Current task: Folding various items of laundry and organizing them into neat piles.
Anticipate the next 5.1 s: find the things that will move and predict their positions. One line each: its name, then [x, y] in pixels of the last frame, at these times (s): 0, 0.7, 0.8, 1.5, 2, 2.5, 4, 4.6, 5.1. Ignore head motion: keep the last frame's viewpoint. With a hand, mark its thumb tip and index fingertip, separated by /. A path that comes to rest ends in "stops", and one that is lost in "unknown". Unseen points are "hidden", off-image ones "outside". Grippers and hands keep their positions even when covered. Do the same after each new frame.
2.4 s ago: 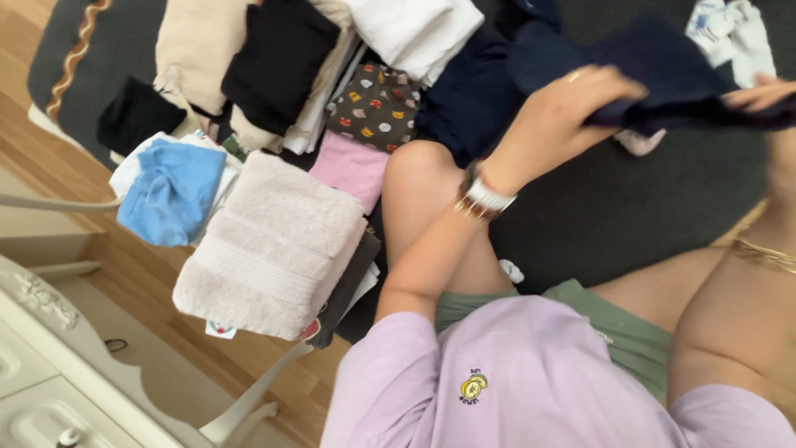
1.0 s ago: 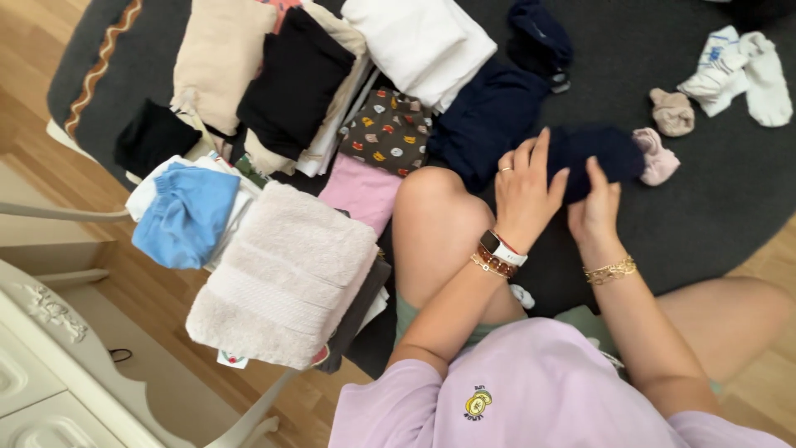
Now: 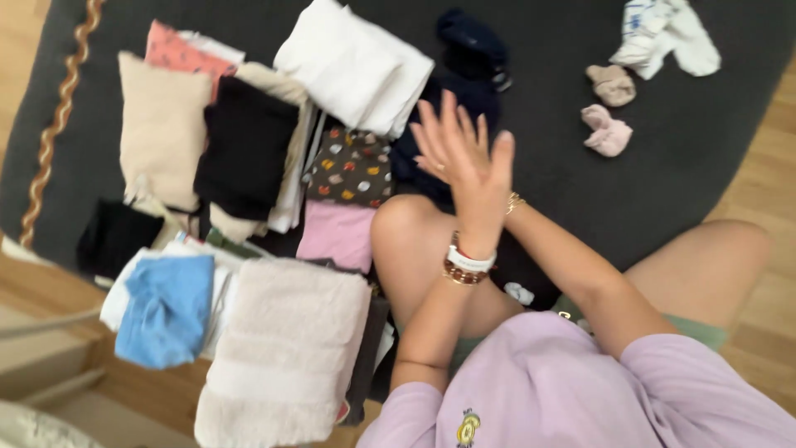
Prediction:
red Galatasaray t-shirt: hidden hidden hidden [586, 1] [637, 65] [661, 132] [649, 216] [611, 231] [657, 252]
left hand: [510, 132]/[450, 99] [516, 77]/[475, 43] [515, 76]/[478, 42] [554, 69]/[518, 30] [483, 54]/[488, 33] [482, 57]/[491, 49] [557, 98]/[566, 89] [501, 99]/[502, 90] [549, 148]/[563, 84]
right hand: [423, 169]/[422, 130] outside outside outside [787, 32]/[777, 20] outside [718, 274]/[727, 267] [680, 319]/[682, 293] [756, 293]/[781, 302]

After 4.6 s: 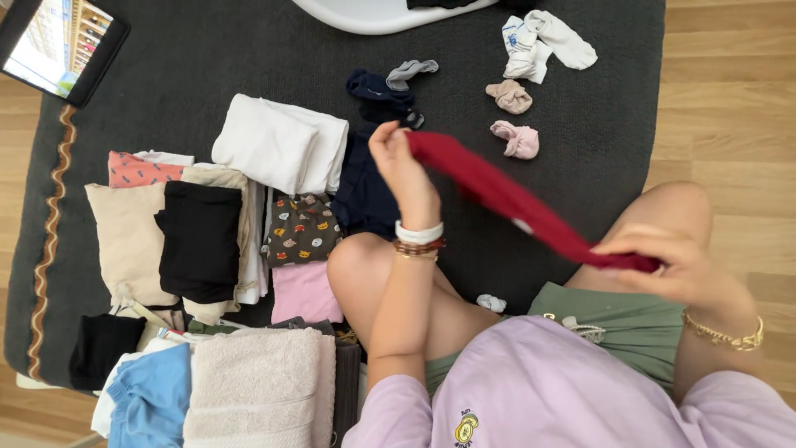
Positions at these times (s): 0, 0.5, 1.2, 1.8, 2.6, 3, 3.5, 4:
red Galatasaray t-shirt: [522, 209] [570, 214] [587, 242] [535, 184] [531, 170] [536, 171] [549, 166] [554, 162]
left hand: [398, 131]/[396, 124] [438, 158]/[427, 106] [583, 225]/[593, 203] [493, 145]/[489, 133] [498, 125]/[494, 103] [504, 130]/[502, 118] [512, 138]/[510, 129] [513, 132]/[515, 121]
right hand: [611, 268]/[603, 244] [686, 222]/[711, 224] [602, 218]/[612, 196] [595, 170]/[615, 158] [579, 142]/[583, 133] [598, 139]/[614, 129] [616, 126]/[637, 110] [640, 117]/[649, 114]

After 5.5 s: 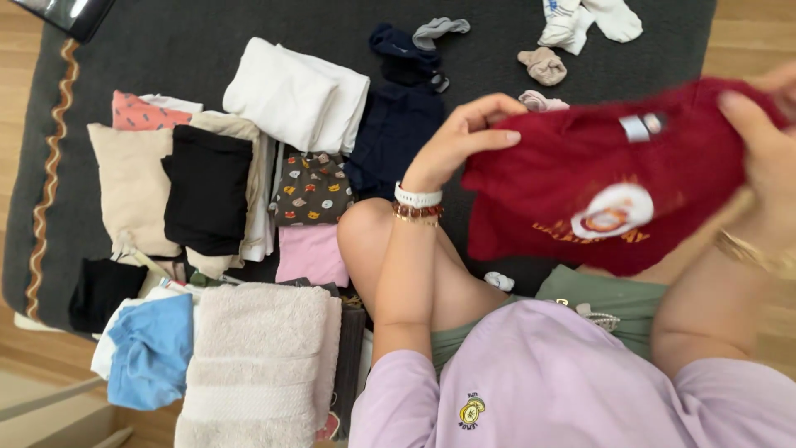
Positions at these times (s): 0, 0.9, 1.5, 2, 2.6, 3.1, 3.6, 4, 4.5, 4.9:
red Galatasaray t-shirt: [603, 184] [534, 171] [525, 159] [524, 163] [579, 157] [574, 213] [550, 252] [576, 218] [580, 218] [575, 206]
left hand: [515, 134]/[523, 126] [444, 144]/[432, 151] [423, 106]/[428, 111] [447, 85]/[446, 80] [502, 110]/[459, 67] [587, 181]/[564, 119] [539, 237]/[553, 222] [510, 204]/[522, 184] [463, 161]/[476, 151] [475, 175]/[480, 171]
right hand: [717, 98]/[739, 79] [486, 121]/[493, 128] [552, 77]/[552, 78] [568, 100]/[572, 106] [664, 156]/[678, 155] [615, 179]/[649, 167] [591, 226]/[582, 192] [646, 203]/[656, 192] [659, 220]/[684, 203] [661, 190]/[680, 179]

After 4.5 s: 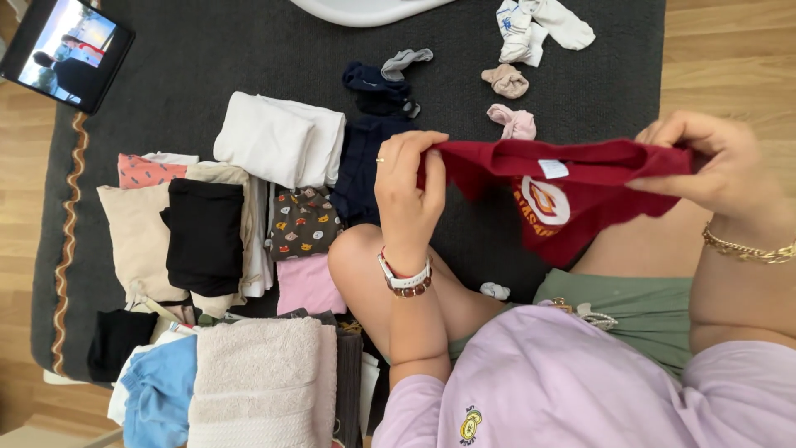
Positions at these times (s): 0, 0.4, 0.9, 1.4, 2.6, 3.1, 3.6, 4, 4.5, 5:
red Galatasaray t-shirt: [553, 193] [550, 183] [582, 246] [528, 148] [514, 209] [516, 210] [514, 142] [515, 148] stops
pink rolled socks: [512, 122] [512, 122] [512, 122] hidden [502, 81] [496, 67] hidden hidden hidden hidden
left hand: [432, 152]/[441, 141] [449, 165]/[452, 160] [486, 256]/[471, 238] [486, 127]/[476, 137] [456, 148]/[457, 142] [457, 147]/[451, 143] [469, 109]/[465, 104] [468, 229]/[460, 224] [455, 222]/[451, 215] [441, 217]/[445, 213]
right hand: [636, 187]/[657, 167] [635, 158]/[652, 145] [691, 253]/[685, 231] [554, 118]/[569, 115] [501, 96]/[514, 78] [547, 139]/[554, 123] [537, 82]/[554, 66] [587, 196]/[591, 197] [614, 197]/[618, 192] [631, 196]/[633, 193]

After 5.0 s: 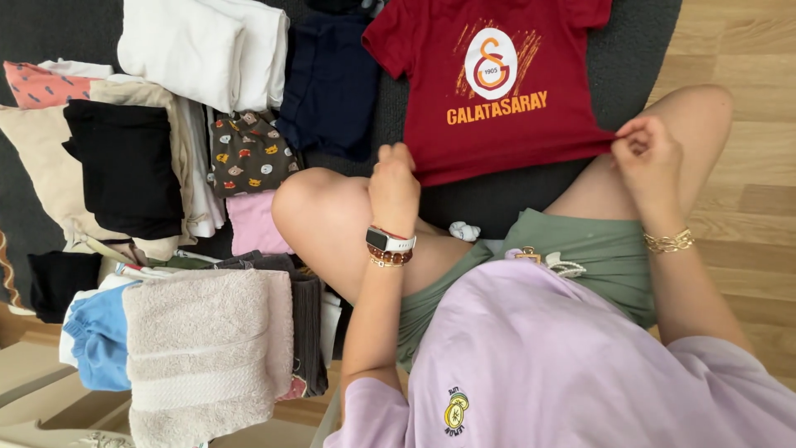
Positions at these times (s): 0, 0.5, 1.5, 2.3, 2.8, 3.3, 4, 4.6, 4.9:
left hand: [400, 165]/[404, 161] [464, 181]/[464, 171] [479, 165]/[485, 155] [481, 158]/[483, 152] [499, 170]/[507, 159] [503, 185]/[506, 180] [490, 178]/[483, 180] [503, 179]/[511, 166] [478, 81]/[475, 52]
right hand: [621, 139]/[623, 137] [546, 171]/[546, 162] [526, 157]/[529, 153] [517, 161]/[520, 151] [527, 185]/[528, 178] [527, 183]/[527, 172] [525, 177]/[527, 169] [527, 186]/[530, 178] [517, 127]/[519, 116]

